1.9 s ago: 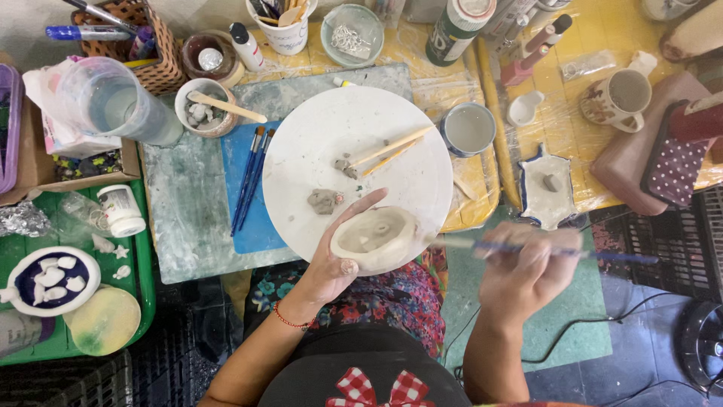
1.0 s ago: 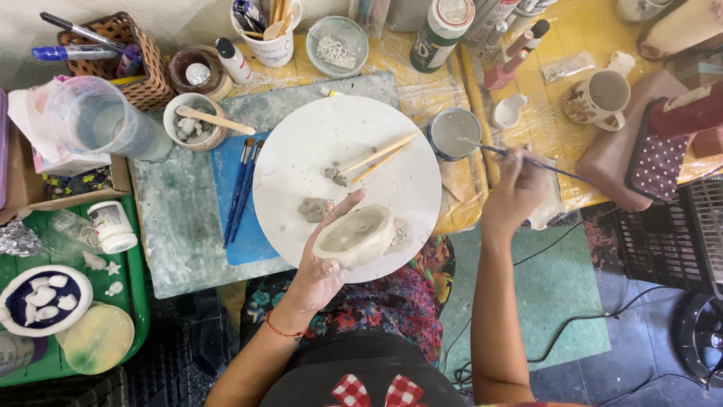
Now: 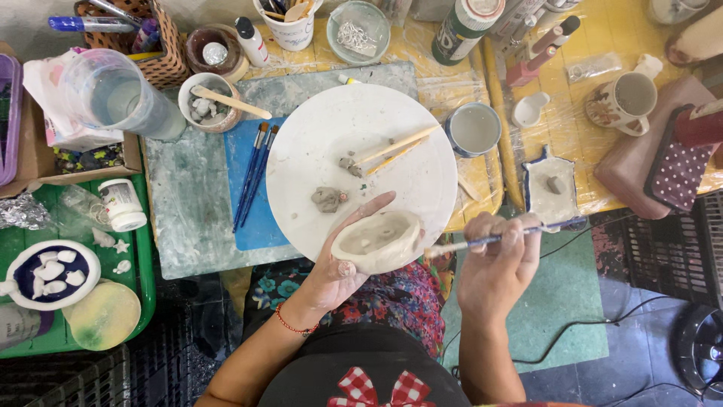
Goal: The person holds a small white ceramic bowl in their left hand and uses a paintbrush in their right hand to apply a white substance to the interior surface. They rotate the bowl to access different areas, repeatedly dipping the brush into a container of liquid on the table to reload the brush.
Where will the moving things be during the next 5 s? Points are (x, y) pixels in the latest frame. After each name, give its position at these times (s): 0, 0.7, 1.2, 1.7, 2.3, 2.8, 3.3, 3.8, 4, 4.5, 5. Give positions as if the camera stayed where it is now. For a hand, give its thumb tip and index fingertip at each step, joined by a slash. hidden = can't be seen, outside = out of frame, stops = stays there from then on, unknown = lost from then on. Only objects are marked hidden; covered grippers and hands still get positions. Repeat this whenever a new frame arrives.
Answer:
small white oval clay bowl: (378, 241) (376, 255) (376, 255) (378, 255) (377, 247) (376, 243) (371, 258) (355, 262) (353, 261) (353, 273) (346, 271)
long blue paintbrush with clay-covered tip: (503, 236) (517, 258) (536, 273) (539, 266) (543, 266) (524, 266) (519, 274) (517, 272) (505, 274) (467, 270) (479, 298)
left hand: (349, 266)/(392, 196) (343, 282)/(397, 207) (347, 282)/(397, 204) (355, 289)/(394, 205) (360, 280)/(386, 200) (358, 271)/(384, 198) (341, 287)/(393, 205) (296, 262)/(411, 225) (294, 260)/(410, 227) (292, 270)/(406, 248) (285, 272)/(400, 246)
right hand: (512, 226)/(501, 242) (518, 251)/(515, 250) (537, 264)/(537, 262) (532, 250)/(534, 258) (535, 252)/(533, 263) (519, 254)/(517, 262) (526, 270)/(519, 267) (537, 270)/(519, 269) (521, 275)/(507, 273) (469, 271)/(467, 265) (483, 304)/(485, 289)

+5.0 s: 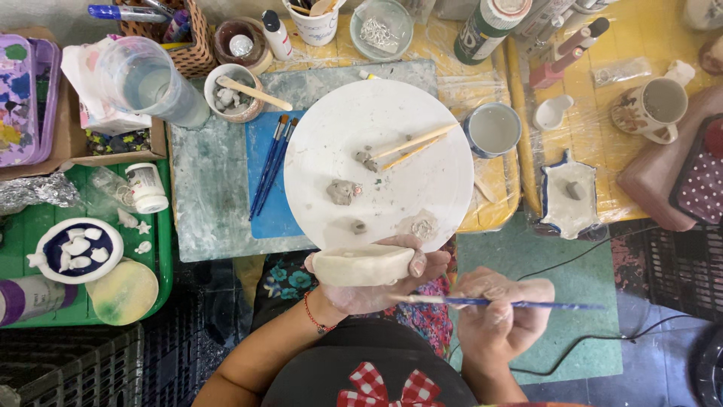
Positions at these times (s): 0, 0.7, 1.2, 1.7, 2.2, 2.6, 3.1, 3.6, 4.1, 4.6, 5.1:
small white oval clay bowl: (363, 266) (356, 263) (344, 274) (346, 286) (348, 287) (345, 285) (371, 288) (400, 272) (413, 278) (405, 256) (409, 248)
long blue paintbrush with clay-covered tip: (497, 303) (509, 317) (521, 338) (486, 331) (471, 318) (492, 333) (454, 268) (458, 284) (468, 285) (545, 266) (502, 300)
left hand: (302, 262)/(418, 245) (299, 261)/(410, 244) (360, 263)/(403, 260) (380, 267)/(405, 268) (360, 267)/(411, 267) (351, 260)/(418, 258) (327, 279)/(425, 244) (341, 284)/(414, 200) (392, 303)/(394, 263) (380, 280)/(385, 249) (383, 266)/(383, 232)
right hand: (501, 309)/(504, 294) (515, 318)/(523, 306) (532, 344)/(537, 326) (493, 340)/(502, 317) (474, 318)/(486, 307) (538, 382)/(508, 346) (384, 301)/(436, 296) (404, 301)/(444, 314) (415, 304)/(460, 313) (593, 369)/(531, 311) (511, 304)/(506, 294)

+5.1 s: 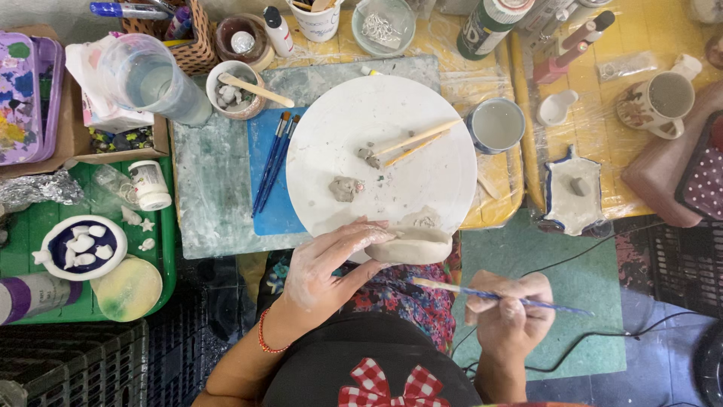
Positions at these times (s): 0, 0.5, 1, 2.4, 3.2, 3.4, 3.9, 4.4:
small white oval clay bowl: (408, 246) (411, 252) (411, 259) (401, 245) (393, 243) stops
long blue paintbrush with clay-covered tip: (502, 297) (498, 297) (500, 310) (531, 313) (538, 152) (521, 159) (523, 253) (517, 282)
right hand: (511, 302)/(506, 291) (498, 299)/(505, 289) (487, 310)/(487, 300) (519, 309)/(518, 302) (530, 152)/(531, 144) (511, 158)/(511, 150) (532, 251)/(531, 254) (524, 272)/(534, 273)

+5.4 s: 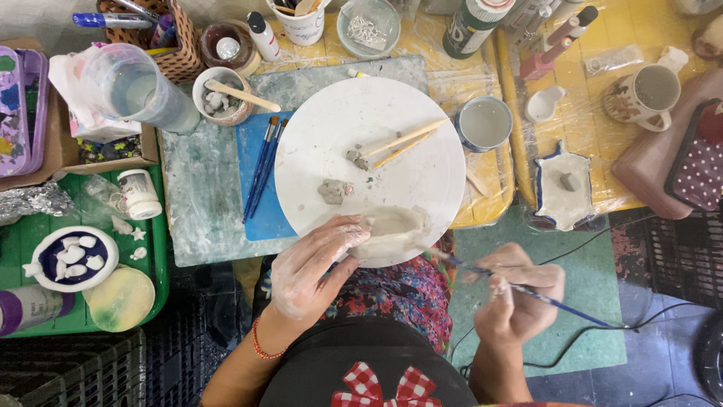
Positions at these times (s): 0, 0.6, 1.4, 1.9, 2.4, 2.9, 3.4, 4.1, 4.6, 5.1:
small white oval clay bowl: (385, 235) (377, 237) (385, 242) (383, 233) (381, 234) (381, 233) (376, 232) (379, 258) (394, 258) (395, 250)
long blue paintbrush with clay-covered tip: (520, 287) (531, 275) (498, 281) (536, 291) (547, 285) (551, 292) (538, 278) (497, 245) (494, 257) (517, 276)
left hand: (358, 256)/(359, 231) (351, 260)/(338, 232) (353, 257)/(345, 225) (355, 257)/(348, 231) (353, 258)/(347, 230) (350, 252)/(346, 227) (350, 250)/(340, 220) (341, 266)/(345, 235) (376, 277)/(376, 246) (378, 269)/(369, 242)
right hand: (500, 274)/(514, 273) (538, 270)/(543, 272) (499, 276)/(513, 272) (516, 274)/(535, 271) (526, 272)/(547, 269) (528, 280)/(549, 275) (526, 270)/(545, 269) (410, 277)/(470, 274) (415, 275)/(476, 284) (622, 331)/(533, 295)

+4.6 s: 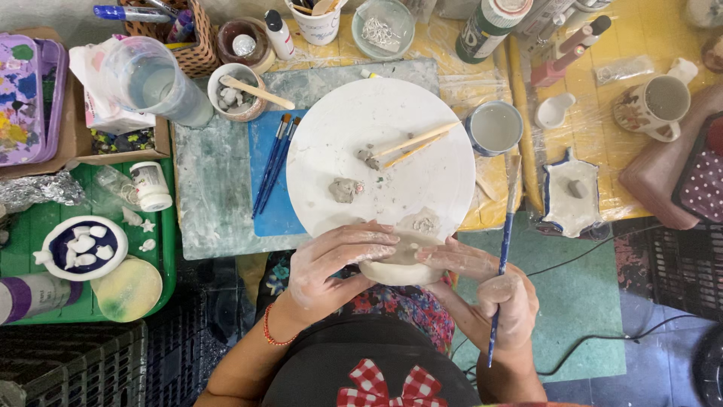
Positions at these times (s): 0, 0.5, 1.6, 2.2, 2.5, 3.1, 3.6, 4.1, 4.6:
small white oval clay bowl: (402, 260) (404, 252) (406, 266) (406, 265) (406, 266) (400, 248) (396, 241) (395, 243) (403, 252)
long blue paintbrush with clay-covered tip: (503, 262) (524, 282) (494, 297) (495, 300) (509, 301) (533, 290) (538, 292) (552, 296) (555, 343)
right hand: (423, 278)/(484, 288) (629, 341)/(540, 302) (524, 299)/(512, 292) (516, 307)/(507, 296) (529, 318)/(513, 301) (563, 304)/(539, 289) (573, 298)/(544, 285) (570, 307)/(552, 290) (584, 359)/(553, 316)

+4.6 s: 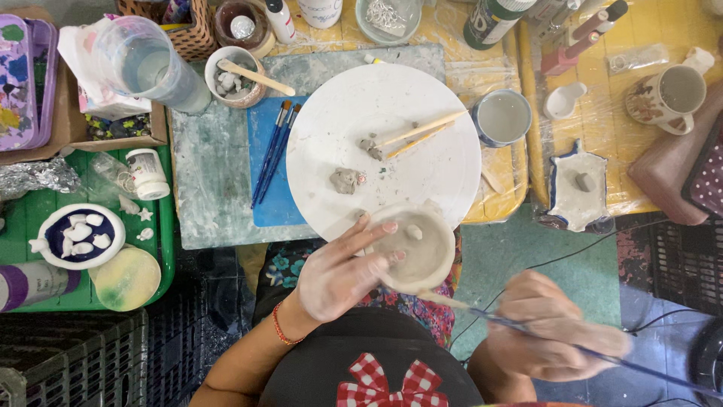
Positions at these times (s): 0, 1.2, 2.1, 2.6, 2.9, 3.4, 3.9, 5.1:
small white oval clay bowl: (409, 248) (414, 254) (398, 230) (393, 226) (397, 225) (400, 227) (398, 229) (387, 221)
long blue paintbrush with clay-covered tip: (563, 344) (529, 337) (570, 178) (577, 204) (501, 258) (521, 288) (534, 300) (547, 300)
left hand: (389, 271)/(390, 246) (393, 273)/(389, 239) (378, 250)/(370, 206) (375, 242)/(366, 202) (373, 241)/(372, 208) (377, 250)/(375, 212) (375, 247)/(372, 214) (370, 243)/(357, 214)
right hand: (593, 361)/(561, 316) (584, 366)/(551, 327) (576, 179)/(564, 177) (572, 192)/(564, 189) (521, 262)/(508, 250) (522, 297)/(511, 273) (534, 299)/(501, 277) (543, 294)/(536, 270)

